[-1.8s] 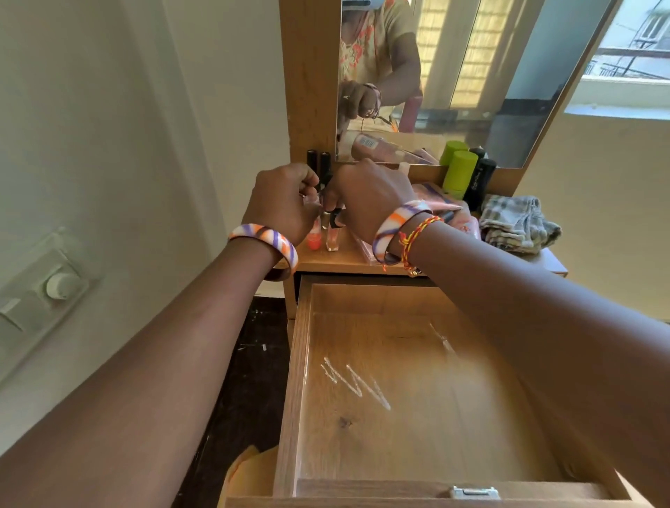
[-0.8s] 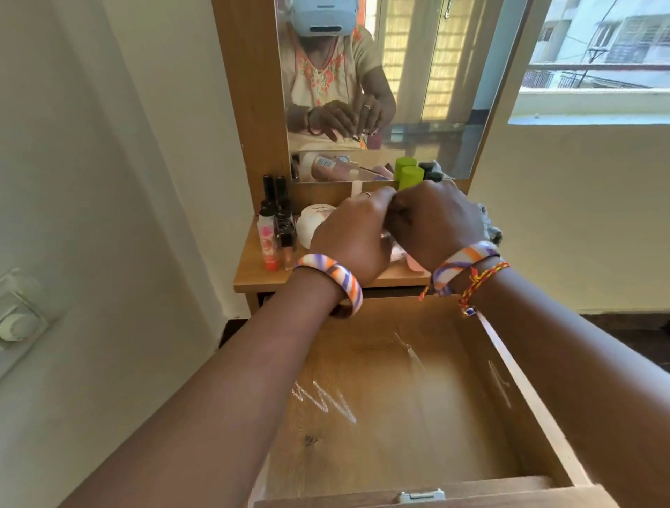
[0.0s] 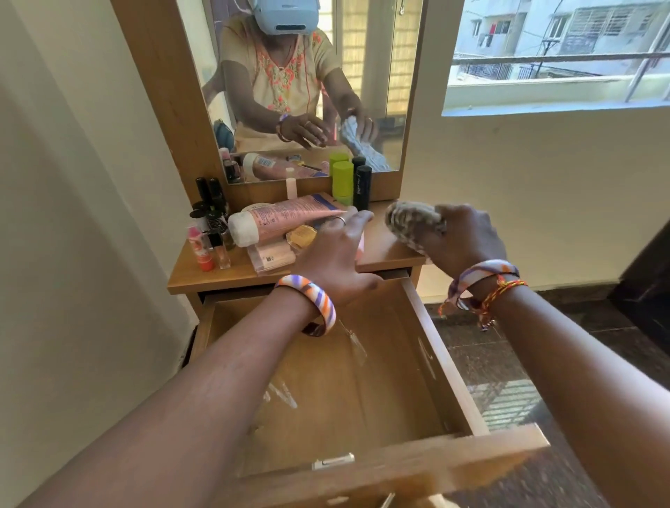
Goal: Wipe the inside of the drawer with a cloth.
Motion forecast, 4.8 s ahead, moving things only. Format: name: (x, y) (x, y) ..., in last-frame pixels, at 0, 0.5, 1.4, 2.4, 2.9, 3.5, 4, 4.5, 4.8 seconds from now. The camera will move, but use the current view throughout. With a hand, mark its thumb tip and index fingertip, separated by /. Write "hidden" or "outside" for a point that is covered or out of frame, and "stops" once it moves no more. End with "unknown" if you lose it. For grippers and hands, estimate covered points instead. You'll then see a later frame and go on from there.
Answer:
grey checked cloth: (415, 224) (332, 337) (311, 366) (330, 374) (324, 391) (310, 392) (338, 339) (375, 315) (370, 342)
left hand: (385, 278)/(372, 205) (338, 332)/(354, 343) (268, 360)/(263, 351) (319, 368)/(304, 372) (295, 410)/(286, 338) (288, 369)/(279, 367) (273, 299)/(259, 309) (205, 363)/(191, 362) (207, 365)/(192, 363)
right hand: (414, 217)/(419, 221) (377, 285)/(348, 323) (348, 367)/(370, 328) (347, 339)/(334, 351) (345, 388)/(341, 312) (324, 379)/(323, 379) (342, 326)/(329, 310) (377, 308)/(388, 287) (374, 371)/(381, 346)

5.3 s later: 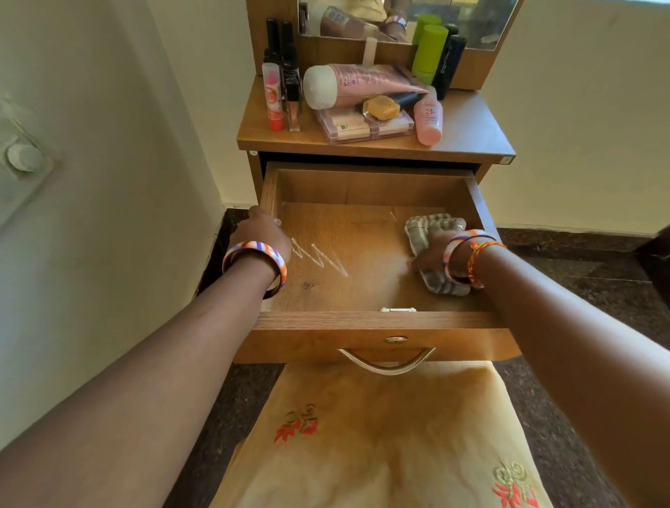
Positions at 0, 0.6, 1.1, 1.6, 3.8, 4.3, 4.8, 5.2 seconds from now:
grey checked cloth: (434, 251) (426, 241) (426, 238) (328, 275) (293, 219) (299, 260) (305, 304) (454, 293)
left hand: (275, 224)/(260, 221) (275, 227)/(260, 220) (277, 225)/(261, 221) (273, 221)/(261, 222) (249, 195)/(255, 222) (272, 189)/(264, 224) (290, 206)/(267, 219) (275, 238)/(259, 219)
right hand: (414, 264)/(433, 239) (405, 245)/(419, 251) (425, 250)/(428, 235) (344, 293)/(311, 255) (296, 205)/(298, 211) unknown

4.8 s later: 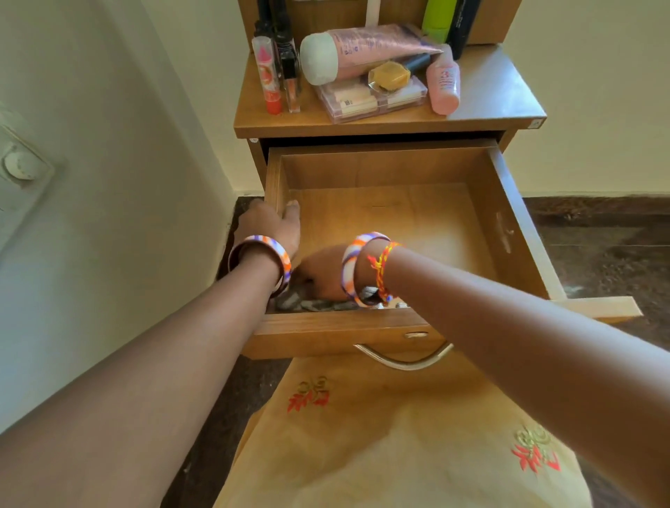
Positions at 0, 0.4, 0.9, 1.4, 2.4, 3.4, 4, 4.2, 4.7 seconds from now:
grey checked cloth: (314, 301) (473, 283) (497, 238) (468, 222) (426, 251) (315, 231) (304, 290) (306, 290) (477, 267)
left hand: (289, 199)/(267, 214) (277, 234)/(259, 215) (274, 235)/(259, 216) (276, 234)/(262, 217) (272, 219)/(257, 214) (278, 201)/(263, 213) (233, 179)/(264, 221) (245, 176)/(269, 225) (269, 182)/(271, 231)
right hand: (312, 293)/(299, 288) (497, 282)/(490, 272) (470, 261)/(469, 241) (473, 256)/(471, 242) (428, 232)/(444, 203) (319, 223)/(310, 211) (275, 283)/(289, 278) (307, 298)/(304, 292) (494, 260)/(469, 233)

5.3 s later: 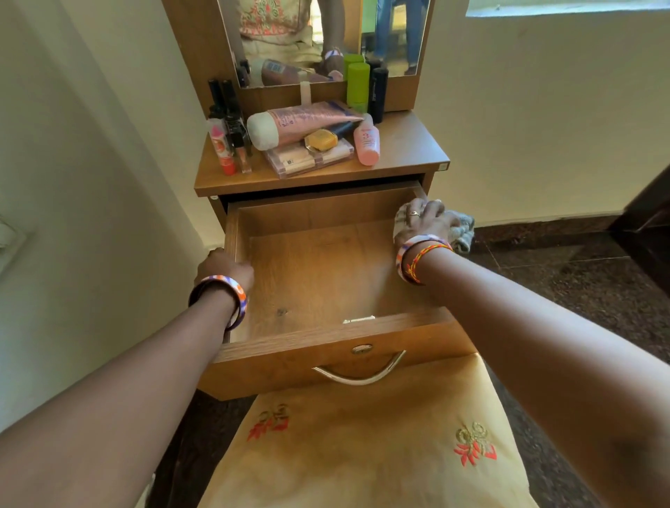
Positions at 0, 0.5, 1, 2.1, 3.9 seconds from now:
grey checked cloth: (438, 226) (430, 209) (382, 201) (255, 320) (359, 269)
left hand: (239, 266)/(232, 267) (239, 262)/(224, 259) (241, 248)/(226, 260) (175, 226)/(209, 294) (243, 240)/(235, 264)
right hand: (416, 260)/(416, 228) (396, 226)/(398, 211) (382, 205)/(385, 201) (276, 317)/(243, 315) (367, 260)/(361, 258)

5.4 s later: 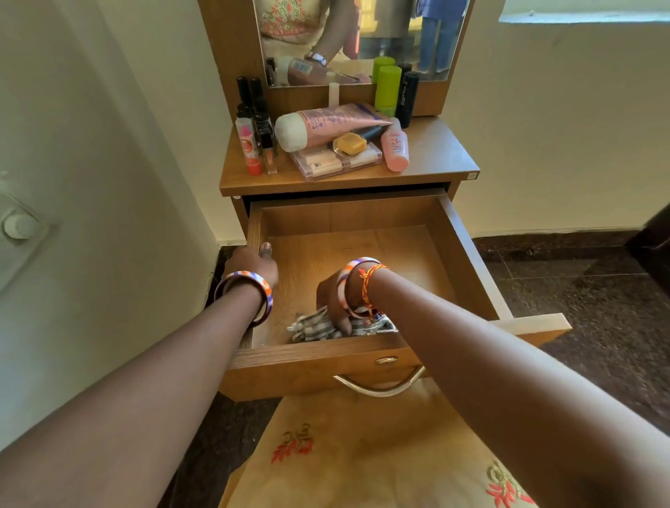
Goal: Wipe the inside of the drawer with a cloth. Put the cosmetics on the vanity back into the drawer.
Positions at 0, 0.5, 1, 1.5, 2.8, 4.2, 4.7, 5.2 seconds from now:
grey checked cloth: (333, 326) (327, 266) (406, 229) (456, 142) (445, 137) stops
green nail polish bottle: (244, 91) (244, 91) (244, 91) (244, 91) hidden (283, 157) (272, 235) (272, 239)
beige nail polish bottle: (256, 92) (256, 92) (256, 92) (256, 92) hidden (310, 163) (299, 232) (282, 237)
left hand: (266, 243)/(250, 260) (259, 227)/(255, 270) (411, 223)/(406, 211) (477, 155)/(451, 122) (239, 52)/(234, 63) (277, 106)/(276, 82) (264, 208)/(273, 212) (261, 199)/(266, 202)
right hand: (348, 334)/(339, 328) (341, 289)/(323, 264) (403, 239)/(395, 212) (476, 131)/(483, 124) (265, 62)/(262, 61) (309, 123)/(308, 109) (303, 212)/(300, 204) (282, 206)/(278, 200)

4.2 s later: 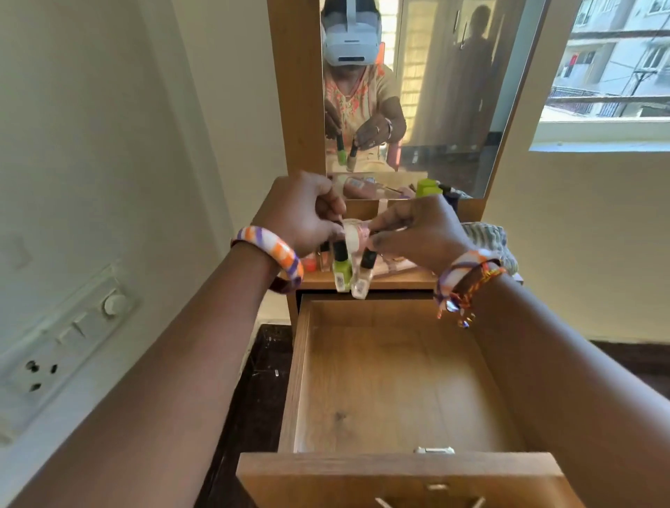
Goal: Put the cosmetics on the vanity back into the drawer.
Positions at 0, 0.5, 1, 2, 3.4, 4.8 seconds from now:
green nail polish bottle: (341, 267) (319, 328) (318, 331) (318, 325) stops
beige nail polish bottle: (364, 274) (344, 327) (328, 330) (330, 322) stops
clear pinkish nail polish bottle: hidden (307, 220) (307, 220) hidden (305, 307) (313, 344)
dark nail polish bottle with white label: hidden (321, 221) (321, 221) hidden (344, 320) (328, 346)
left hand: (342, 230)/(343, 212) (315, 303)/(323, 307) (313, 294)/(316, 296) (304, 207)/(301, 217) (320, 284)/(311, 278) (326, 229)/(323, 232)
right hand: (366, 241)/(366, 231) (350, 309)/(348, 301) (331, 301)/(327, 295) (323, 193)/(325, 189) (342, 293)/(340, 282) (346, 241)/(336, 247)

